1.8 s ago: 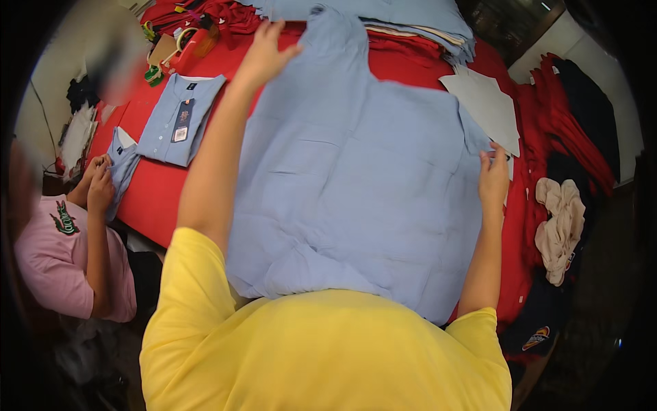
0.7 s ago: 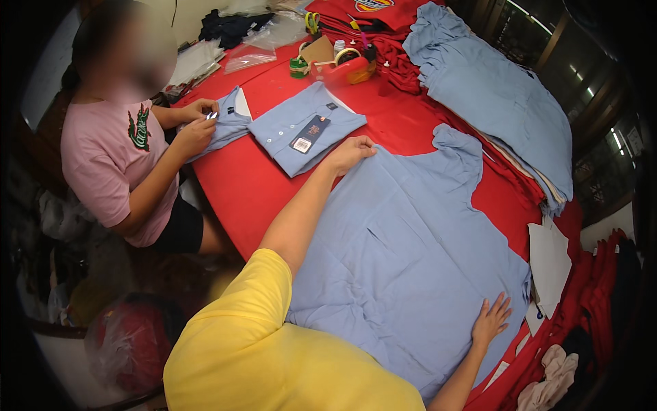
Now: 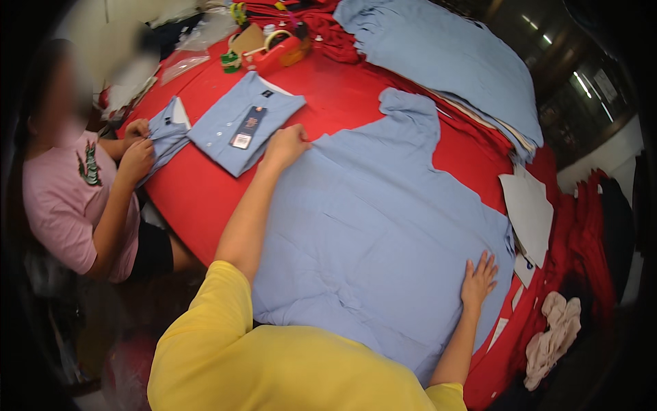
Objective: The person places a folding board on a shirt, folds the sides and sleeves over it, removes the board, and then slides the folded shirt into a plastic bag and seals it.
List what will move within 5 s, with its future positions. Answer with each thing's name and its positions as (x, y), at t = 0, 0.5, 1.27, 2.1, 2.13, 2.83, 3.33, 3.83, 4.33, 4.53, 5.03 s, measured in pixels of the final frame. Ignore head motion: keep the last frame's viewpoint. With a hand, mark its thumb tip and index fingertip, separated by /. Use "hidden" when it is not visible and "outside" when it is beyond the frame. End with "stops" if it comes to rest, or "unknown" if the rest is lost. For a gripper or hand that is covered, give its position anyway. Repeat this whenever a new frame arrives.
light blue shirt: (380, 231) (378, 235) (377, 233) (376, 237) (375, 239) (385, 238) (377, 249) stops
cardboard folding board: (528, 214) (528, 214) (528, 214) (528, 214) (528, 214) (528, 214) (528, 214) (528, 214) (553, 210) (590, 220) (540, 225)
left hand: (309, 147)/(301, 139) (320, 173)/(323, 159) (305, 145)/(301, 141) (254, 213)/(248, 219) (252, 214)/(247, 218) (335, 193)/(336, 173) (323, 184)/(324, 161) (302, 201)/(301, 173) (317, 206)/(317, 178) (316, 204)/(316, 178) (312, 208)/(314, 180)
right hand: (469, 264)/(486, 253) (380, 157)/(374, 145) (338, 172)/(349, 145) (306, 170)/(304, 152) (305, 170)/(303, 152) (462, 289)/(480, 278) (475, 317)/(492, 309) (498, 278)/(516, 269) (554, 258)/(563, 240) (578, 264)/(591, 247) (507, 209)/(517, 205)

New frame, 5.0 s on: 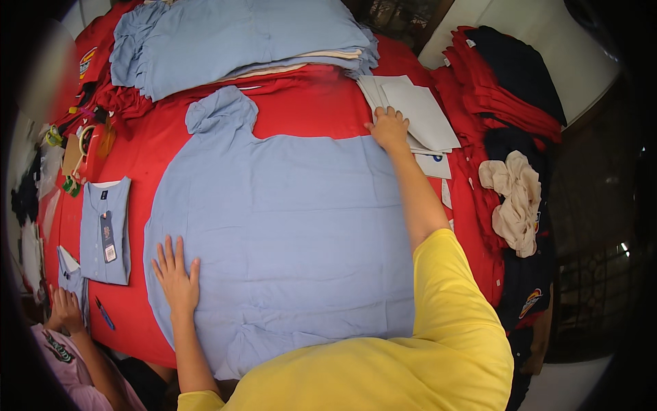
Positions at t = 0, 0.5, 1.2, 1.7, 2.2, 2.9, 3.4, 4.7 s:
light blue shirt: (287, 241) (287, 241) (287, 241) (287, 241) (287, 241) (287, 241) (289, 219) (275, 232)
cardboard folding board: (421, 115) (426, 103) (420, 113) (420, 114) (420, 109) (346, 121) (207, 263) (204, 258)
right hand: (376, 124)/(384, 114) (421, 104)/(422, 97) (401, 120)/(401, 107) (400, 113)/(400, 109) (408, 112)/(414, 110) (402, 115)/(400, 107) (212, 219)/(215, 214) (205, 215)/(197, 207)

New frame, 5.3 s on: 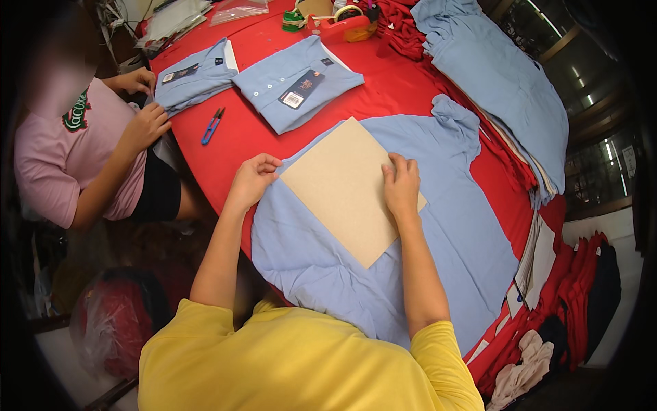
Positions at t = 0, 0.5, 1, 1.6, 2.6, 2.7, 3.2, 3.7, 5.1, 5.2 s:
light blue shirt: (385, 226) (384, 227) (386, 226) (386, 225) (386, 225) (386, 226) (386, 224) (386, 224) (403, 228) (405, 229)
left hand: (277, 176)/(279, 163) (274, 174)/(274, 163) (276, 174)/(274, 162) (278, 173)/(274, 164) (278, 174)/(275, 161) (279, 174)/(276, 160) (280, 174)/(276, 162) (281, 175)/(279, 160) (335, 125)/(337, 119) (335, 124)/(338, 120)
right hand: (382, 168)/(390, 155) (376, 171)/(386, 161) (374, 171)/(385, 165) (375, 171)/(385, 168) (339, 165)/(353, 138) (338, 167)/(352, 138) (323, 173)/(352, 136) (316, 176)/(351, 136) (311, 172)/(347, 139) (312, 172)/(347, 140)

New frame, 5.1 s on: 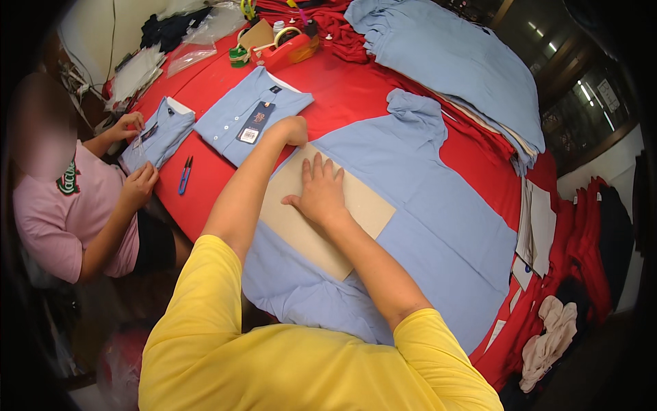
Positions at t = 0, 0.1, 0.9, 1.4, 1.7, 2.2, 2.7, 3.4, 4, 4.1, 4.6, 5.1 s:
left hand: (298, 148)/(300, 142) (299, 147)/(300, 142) (282, 129)/(296, 122) (293, 211)/(287, 182) (318, 220)/(300, 187) (316, 220)/(301, 188) (315, 220)/(299, 190) (310, 221)/(296, 193) (264, 221)/(243, 195) (262, 222)/(237, 194) (307, 200)/(298, 173) (326, 214)/(305, 178)
right hand: (283, 199)/(310, 159) (284, 199)/(311, 161) (286, 198)/(312, 161) (291, 196)/(311, 162) (315, 181)/(315, 162) (313, 183)/(313, 163) (311, 183)/(312, 162) (304, 187)/(313, 161) (297, 192)/(313, 160) (298, 191)/(314, 160) (307, 186)/(314, 160) (358, 302)/(355, 287)

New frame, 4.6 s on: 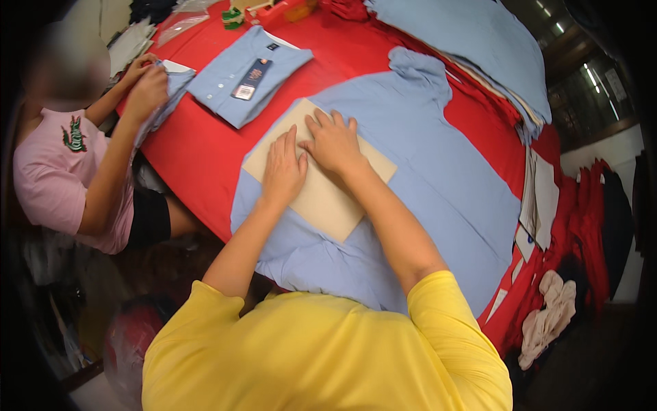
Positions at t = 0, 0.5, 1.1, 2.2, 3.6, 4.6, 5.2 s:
light blue shirt: (380, 190) (380, 190) (380, 190) (383, 196) (382, 246) (371, 243) (373, 247)
left hand: (304, 156)/(295, 127) (325, 170)/(302, 133) (325, 170)/(309, 133) (327, 178)/(307, 136) (295, 160)/(310, 147) (272, 169)/(302, 158) (278, 170)/(304, 165)
right hand: (305, 142)/(312, 115) (359, 262)/(356, 246) (362, 246)/(370, 219) (423, 92)/(428, 87) (526, 241)/(529, 236) (502, 266)/(502, 274) (463, 322)/(466, 318)

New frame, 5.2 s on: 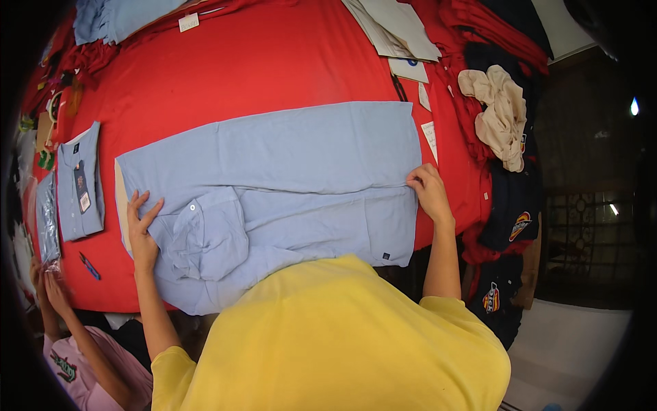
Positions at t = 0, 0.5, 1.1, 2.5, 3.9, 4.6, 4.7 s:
light blue shirt: (277, 195) (266, 193) (266, 193) (258, 194) (261, 199) (248, 158) (251, 153)
left hand: (149, 225)/(158, 202) (159, 222)/(161, 210) (150, 230)/(164, 208) (167, 213)/(154, 195) (167, 217)/(153, 200) (131, 185)/(149, 193) (148, 198)/(149, 190)
right hand: (413, 182)/(413, 176) (405, 143)/(407, 131) (265, 190)/(255, 175) (280, 149)/(269, 118) (238, 288)/(227, 277) (173, 137)/(176, 130) (190, 117)/(196, 107)

